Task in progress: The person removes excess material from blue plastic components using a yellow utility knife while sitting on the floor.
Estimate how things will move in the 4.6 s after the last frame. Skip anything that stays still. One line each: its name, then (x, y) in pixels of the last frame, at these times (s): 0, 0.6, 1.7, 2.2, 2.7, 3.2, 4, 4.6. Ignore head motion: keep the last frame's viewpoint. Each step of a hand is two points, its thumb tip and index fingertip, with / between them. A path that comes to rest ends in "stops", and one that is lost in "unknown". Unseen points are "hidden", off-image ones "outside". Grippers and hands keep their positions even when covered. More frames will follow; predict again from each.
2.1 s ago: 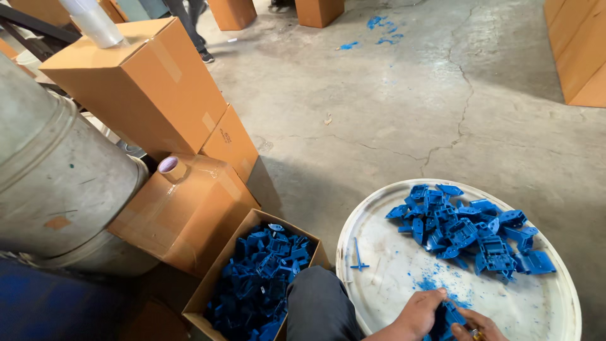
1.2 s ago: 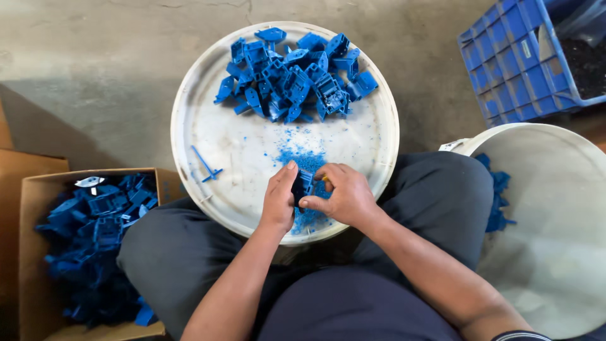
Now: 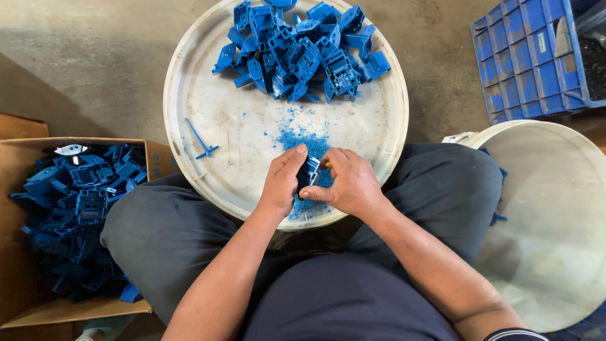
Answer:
yellow utility knife: (327, 165) (325, 167) (323, 177) (328, 166) (325, 170) (323, 176) (306, 180) (306, 180)
left hand: (301, 148)/(312, 160) (304, 148)/(311, 165) (309, 148)/(308, 169) (299, 151)/(303, 158) (308, 161)/(303, 164) (313, 153)/(308, 161) (291, 141)/(290, 164) (294, 140)/(293, 163)
right hand: (301, 201)/(326, 166) (300, 199)/(328, 172) (300, 193)/(328, 180) (305, 179)/(326, 170) (305, 177)/(330, 180) (312, 177)/(329, 183) (308, 181)/(308, 177) (308, 181)/(309, 174)

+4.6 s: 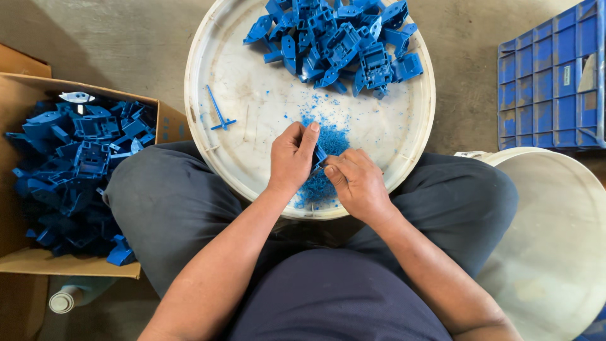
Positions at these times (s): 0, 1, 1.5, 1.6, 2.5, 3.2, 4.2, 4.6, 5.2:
yellow utility knife: (323, 168) (345, 161) (339, 163) (339, 164) (333, 171) (334, 170) (334, 179) (340, 166) (337, 171)
left hand: (316, 125)/(308, 149) (327, 133)/(315, 145) (329, 135)/(318, 153) (329, 135)/(318, 153) (329, 133)/(318, 152) (324, 128)/(316, 149) (322, 128)/(313, 149) (303, 122)/(306, 140) (303, 124)/(309, 140)
right hand: (325, 169)/(326, 162) (330, 169)/(336, 151) (315, 188)/(338, 164) (314, 188)/(338, 165) (310, 187)/(338, 176) (310, 185)/(336, 173) (310, 185)/(340, 183) (316, 175)/(340, 175) (318, 169)/(338, 181)

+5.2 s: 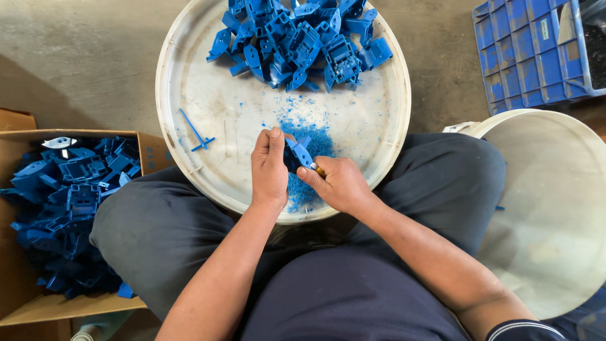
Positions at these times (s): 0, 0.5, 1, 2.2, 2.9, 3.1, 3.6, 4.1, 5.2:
blue plastic component: (298, 155) (299, 155) (298, 153) (302, 169) (295, 166) (293, 167) (296, 170) (291, 165) (298, 166)
yellow utility knife: (319, 170) (321, 167) (320, 167) (322, 153) (323, 169) (327, 167) (324, 172) (325, 164) (319, 171)
left hand: (275, 130)/(285, 145) (274, 131)/(284, 145) (274, 131)/(284, 145) (292, 134)/(296, 153) (286, 134)/(287, 157) (289, 132)/(287, 155) (292, 135)/(290, 157) (282, 133)/(284, 154) (291, 136)/(290, 157)
right hand: (298, 172)/(323, 180) (298, 172)/(326, 175) (300, 169)/(323, 178) (315, 149)/(323, 151) (317, 170)/(324, 169) (310, 168)/(322, 163) (308, 173)/(320, 168) (312, 166)/(321, 165) (310, 172)/(318, 173)

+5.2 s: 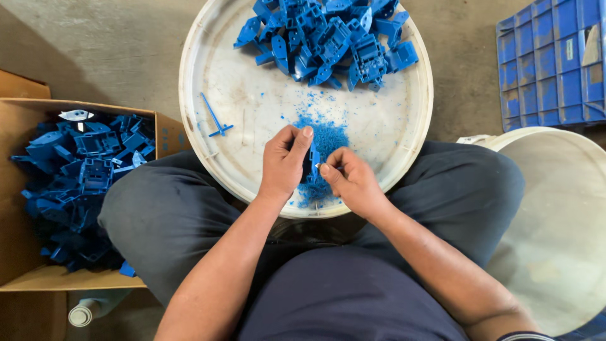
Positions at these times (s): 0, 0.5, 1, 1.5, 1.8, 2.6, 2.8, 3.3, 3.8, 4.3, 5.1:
blue plastic component: (312, 162) (302, 153) (300, 156) (304, 154) (305, 155) (307, 155) (309, 157) (306, 156) (308, 163) (304, 161) (311, 158)
yellow utility knife: (331, 169) (327, 192) (333, 167) (326, 167) (326, 167) (325, 168) (324, 171) (326, 177) (332, 168) stops
left hand: (308, 131)/(304, 152) (290, 123)/(292, 143) (288, 122)/(291, 144) (291, 123)/(294, 145) (291, 122)/(294, 145) (295, 124)/(297, 146) (299, 125)/(299, 147) (293, 124)/(294, 148) (307, 130)/(303, 151) (301, 127)/(299, 146) (298, 123)/(301, 145)
right hand: (322, 169)/(330, 171) (311, 202)/(307, 169) (309, 184)/(321, 155) (300, 181)/(320, 164) (300, 182)/(320, 165) (301, 181)/(318, 163) (301, 183)/(322, 172) (301, 189)/(323, 183) (312, 178)/(325, 177) (316, 178)/(316, 174) (310, 181)/(331, 168)

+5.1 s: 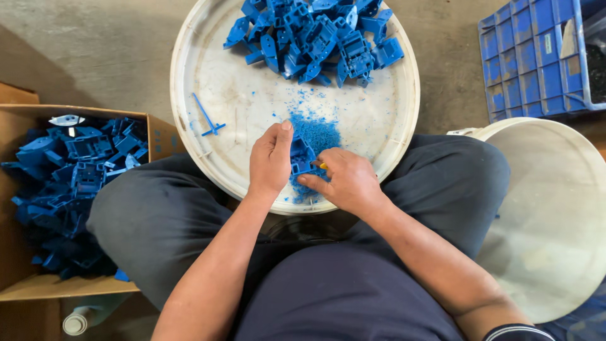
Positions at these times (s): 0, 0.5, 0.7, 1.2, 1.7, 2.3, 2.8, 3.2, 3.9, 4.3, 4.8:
blue plastic component: (302, 158) (300, 161) (299, 162) (297, 160) (305, 157) (267, 142) (267, 152) (276, 157) (276, 159) (275, 157) (267, 154)
yellow utility knife: (323, 166) (320, 171) (319, 173) (321, 178) (322, 160) (324, 174) (289, 176) (283, 173) (281, 182) (286, 179) (286, 167)
left hand: (287, 124)/(292, 146) (288, 127)/(289, 151) (286, 128)/(290, 149) (281, 127)/(291, 142) (306, 140)/(301, 139) (252, 120)/(258, 130) (260, 130)/(256, 135) (268, 136)/(266, 139) (269, 138)/(265, 140) (267, 134)/(262, 136) (254, 131)/(254, 135)
right hand: (302, 181)/(323, 168) (298, 184)/(326, 176) (296, 184)/(326, 178) (299, 186)/(329, 186) (310, 165)/(320, 172) (316, 162)/(306, 147) (292, 187)/(284, 189) (286, 182)/(284, 179) (286, 191)/(281, 185) (291, 192)/(285, 178) (292, 181)/(290, 169)

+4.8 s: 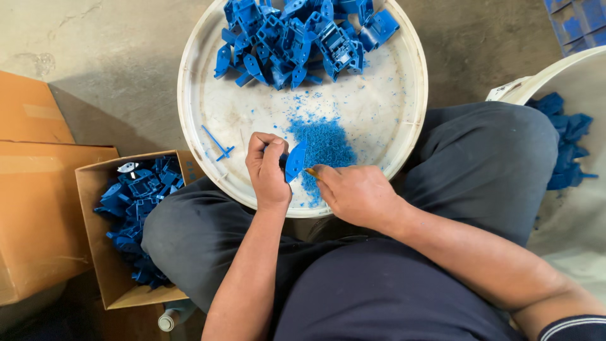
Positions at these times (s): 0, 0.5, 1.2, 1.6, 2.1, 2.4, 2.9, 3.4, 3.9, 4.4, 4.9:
blue plastic component: (294, 161) (293, 160) (291, 158) (292, 158) (292, 161) (290, 160) (298, 149) (298, 159) (297, 159) (298, 157) (298, 153)
yellow utility knife: (312, 171) (309, 171) (306, 186) (307, 178) (309, 174) (316, 178) (322, 151) (316, 167) (314, 175) (316, 161) (318, 161)
left hand: (278, 142)/(278, 147) (276, 142)/(276, 146) (275, 142)/(275, 145) (275, 141)/(274, 145) (273, 144)/(273, 151) (272, 144)/(271, 150) (288, 142)/(282, 131) (288, 145)/(285, 149) stops
right hand: (319, 184)/(317, 173) (316, 185)/(314, 173) (315, 198)/(309, 185) (311, 191)/(309, 172) (311, 186)/(310, 170) (319, 187)/(320, 179) (328, 162)/(322, 163) (322, 174)/(326, 177) (319, 181)/(324, 185) (323, 173)/(321, 161) (324, 173)/(328, 163)

